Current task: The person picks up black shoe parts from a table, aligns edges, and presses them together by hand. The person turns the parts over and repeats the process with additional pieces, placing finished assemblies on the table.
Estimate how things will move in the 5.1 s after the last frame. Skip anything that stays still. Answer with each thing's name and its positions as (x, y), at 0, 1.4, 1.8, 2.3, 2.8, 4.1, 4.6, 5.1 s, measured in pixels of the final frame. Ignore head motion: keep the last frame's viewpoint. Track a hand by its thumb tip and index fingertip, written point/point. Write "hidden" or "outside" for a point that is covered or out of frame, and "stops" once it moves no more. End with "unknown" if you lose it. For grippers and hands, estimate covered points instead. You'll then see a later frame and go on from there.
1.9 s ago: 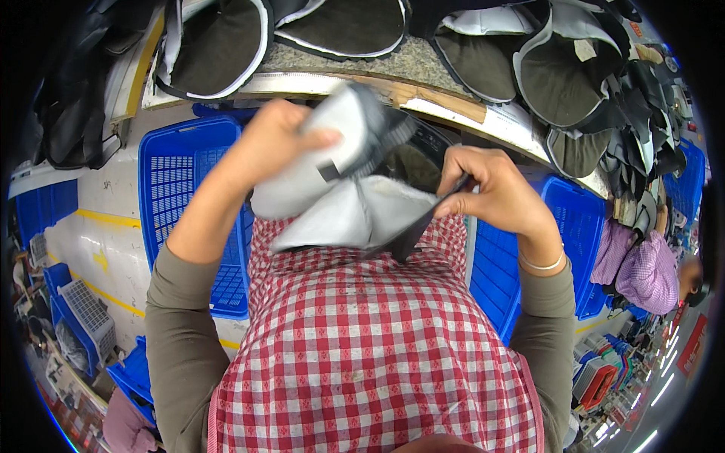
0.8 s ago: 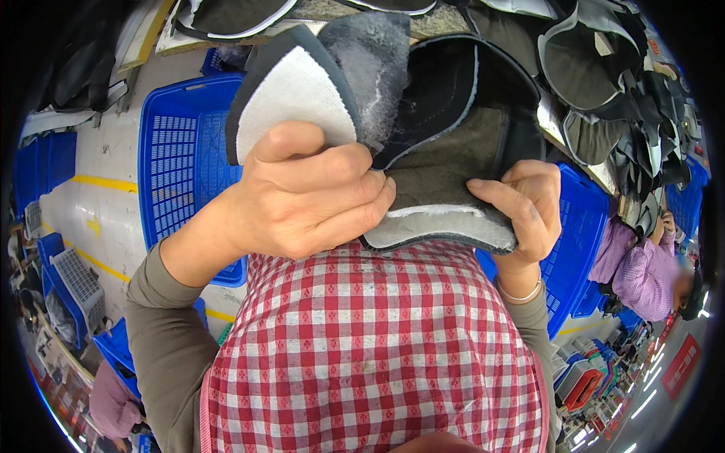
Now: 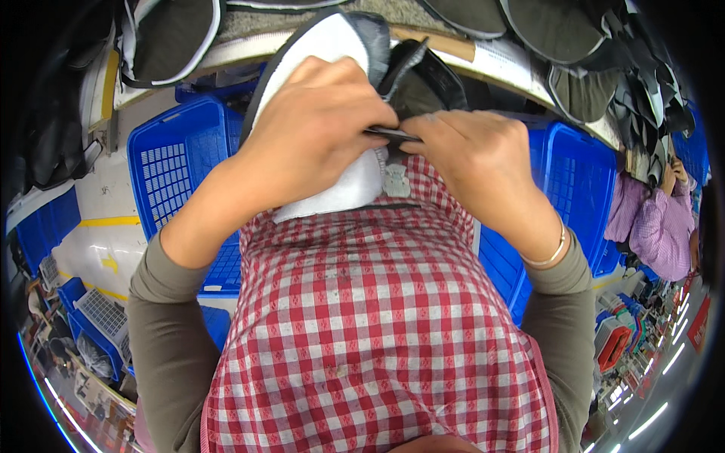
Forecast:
black leather shoe upper: (362, 113) (380, 114) (399, 117) (383, 109) (378, 120) (379, 134) (389, 138) (369, 130)
left hand: (367, 143)/(384, 115) (342, 81)/(347, 97) (386, 103)/(385, 103) (375, 66)/(372, 70) (380, 55)/(388, 88) (360, 98)/(353, 81) (381, 71)/(384, 57) (338, 189)/(351, 190)
right hand: (417, 148)/(419, 135) (356, 172)/(355, 166) (368, 171)/(367, 167) (383, 152)/(389, 147) (407, 144)/(407, 142) (411, 135)/(439, 102) (374, 125)/(365, 109) (385, 139)/(375, 124)

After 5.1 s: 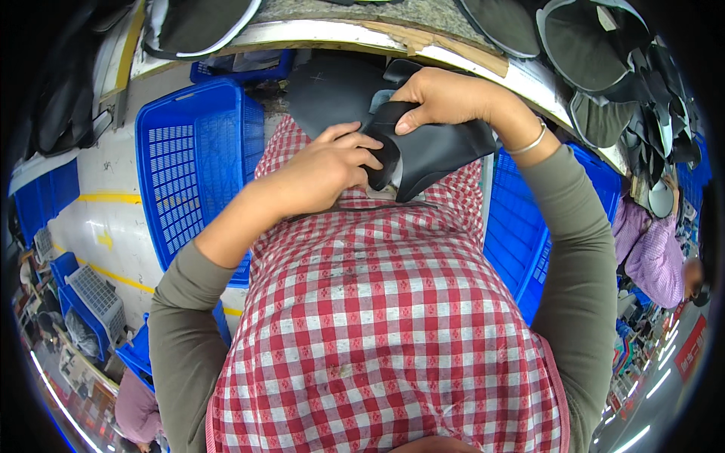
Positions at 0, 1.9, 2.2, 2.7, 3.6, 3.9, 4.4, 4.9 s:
black leather shoe upper: (385, 125) (383, 130) (389, 125) (396, 125) (402, 123) (401, 126) (406, 125) (395, 129)
left hand: (349, 179)/(362, 181) (382, 120)/(378, 117) (387, 124)/(388, 114) (404, 124)/(411, 98) (403, 91)/(404, 90) (399, 91)/(402, 86) (400, 94)/(403, 89) (395, 123)/(388, 119)
right hand: (400, 135)/(391, 119) (408, 113)/(424, 89) (425, 125)/(434, 94) (438, 113)/(448, 97) (434, 113)/(446, 104) (433, 110)/(440, 96) (432, 113)/(428, 105) (433, 107)/(452, 108)

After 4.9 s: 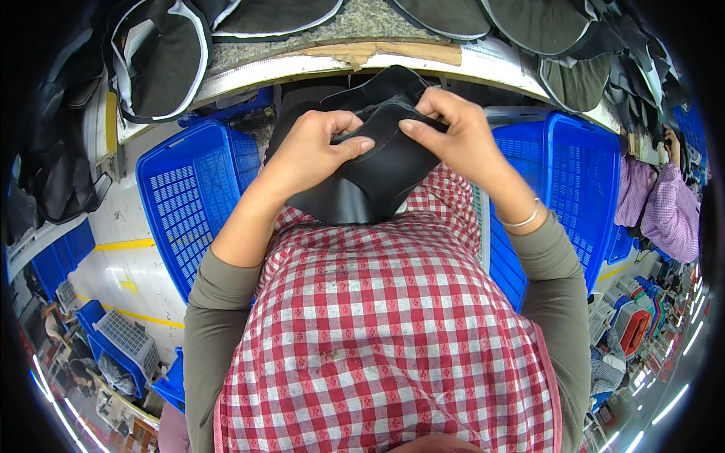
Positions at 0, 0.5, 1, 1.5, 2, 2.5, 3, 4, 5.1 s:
black leather shoe upper: (365, 156) (363, 154) (373, 153) (381, 55) (188, 128) (72, 152) (100, 74) stops
black leather shoe upper: (159, 62) (159, 62) (159, 62) (159, 62) (159, 62) (172, 65) (196, 40) (292, 26) (302, 28)
left hand: (368, 146)/(361, 142) (371, 151)/(368, 142) (360, 142)/(359, 140) (254, 94)/(220, 72) (112, 193)/(98, 176) (67, 188)/(50, 170) (95, 142)/(85, 122) (213, 126)/(204, 91) (237, 133)/(216, 73)
right hand: (402, 121)/(422, 118) (395, 131)/(403, 112) (410, 126)/(421, 110) (498, 104)/(505, 82) (236, 258)/(209, 251) (102, 67)/(121, 46) (191, 128)/(171, 117) (334, 102)/(323, 95) outside

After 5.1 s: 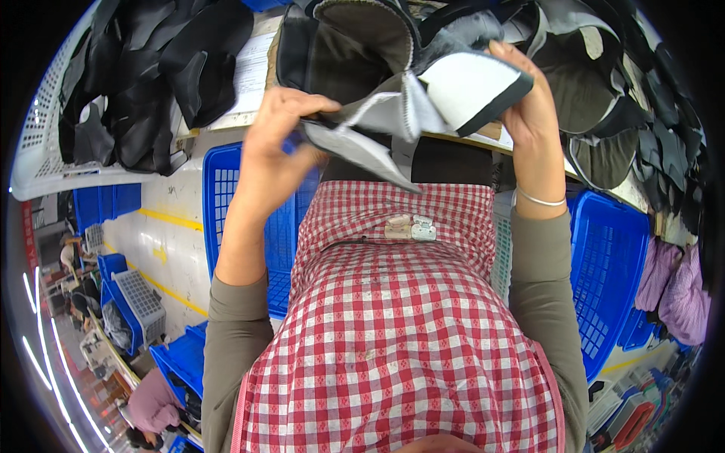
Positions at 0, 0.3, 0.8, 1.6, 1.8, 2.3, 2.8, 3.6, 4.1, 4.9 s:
black leather shoe upper: (391, 85) (379, 68) (372, 66) (417, 56) (421, 60) (416, 85) (402, 83) (411, 45) (406, 42) (420, 38)
left hand: (335, 153)/(334, 107) (327, 105)/(336, 79) (316, 126)/(334, 107) (346, 107)/(382, 94) (352, 113)/(376, 100) (373, 141)/(393, 119) (362, 134)/(379, 112) (436, 98)/(472, 78) (469, 139)/(490, 128) (419, 98)/(465, 90)
right hand: (509, 54)/(494, 48) (449, 184)/(417, 180) (473, 100)/(450, 86) (448, 89)/(428, 47) (465, 98)/(455, 76) (463, 132)/(453, 115) (466, 152)/(445, 126) (497, 55)/(482, 50) (496, 56)/(484, 51) (499, 68)/(485, 58)

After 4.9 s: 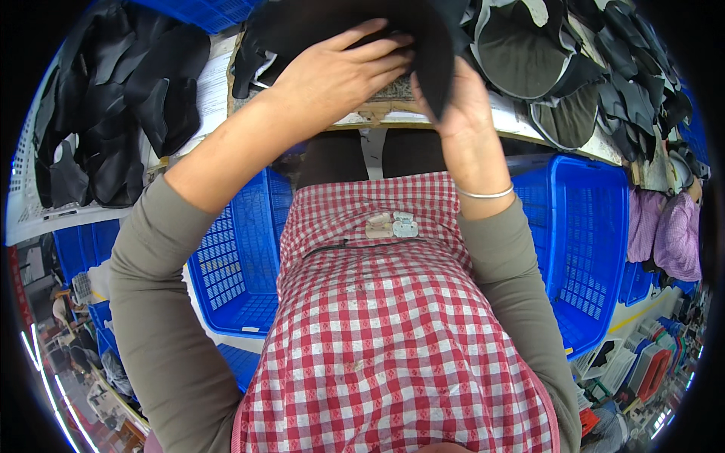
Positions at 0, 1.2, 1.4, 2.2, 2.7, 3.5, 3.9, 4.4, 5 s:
black leather shoe upper: (362, 34) (394, 128) (390, 164) (393, 172) (388, 171) (387, 172) (382, 208) (389, 210) (396, 204)
left hand: (367, 89)/(411, 73) (215, 122)/(244, 130) (332, 187)/(346, 213) (384, 196)/(388, 186) (373, 205)/(388, 191) (386, 197)/(383, 193) (356, 187)/(362, 180) (357, 186)/(379, 181) (372, 197)/(368, 179)
right hand: (441, 45)/(426, 40) (435, 197)/(439, 191) (420, 215)/(426, 212) (404, 206)/(412, 195) (399, 200)/(412, 199) (409, 177)/(409, 155) (396, 211)/(406, 205) (404, 222)/(406, 209) (402, 210)/(407, 201)

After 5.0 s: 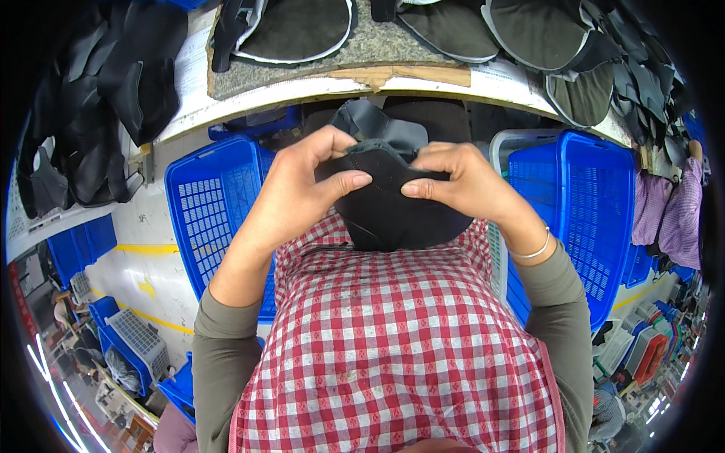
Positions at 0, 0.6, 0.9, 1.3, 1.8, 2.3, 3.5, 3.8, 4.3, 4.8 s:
black leather shoe upper: (394, 187) (388, 193) (393, 191) (364, 185) (317, 198) (348, 175) (352, 177) (347, 170) (365, 173) (374, 198)
left hand: (366, 180)/(361, 159) (368, 182)/(357, 164) (379, 171)/(376, 161) (261, 114)/(282, 120) (231, 95)/(264, 91) (315, 132)/(320, 122) (327, 237)/(332, 221) (373, 207)/(371, 198) (345, 172)/(335, 152) (356, 243)/(355, 240)
right hand: (401, 193)/(407, 181) (380, 192)/(386, 173) (384, 189)/(385, 179) (448, 163)/(434, 152) (389, 173)/(373, 134) (421, 193)/(427, 164) (442, 223)/(427, 198) (423, 199)/(418, 178) (399, 189)/(404, 170) (386, 108)/(394, 100)

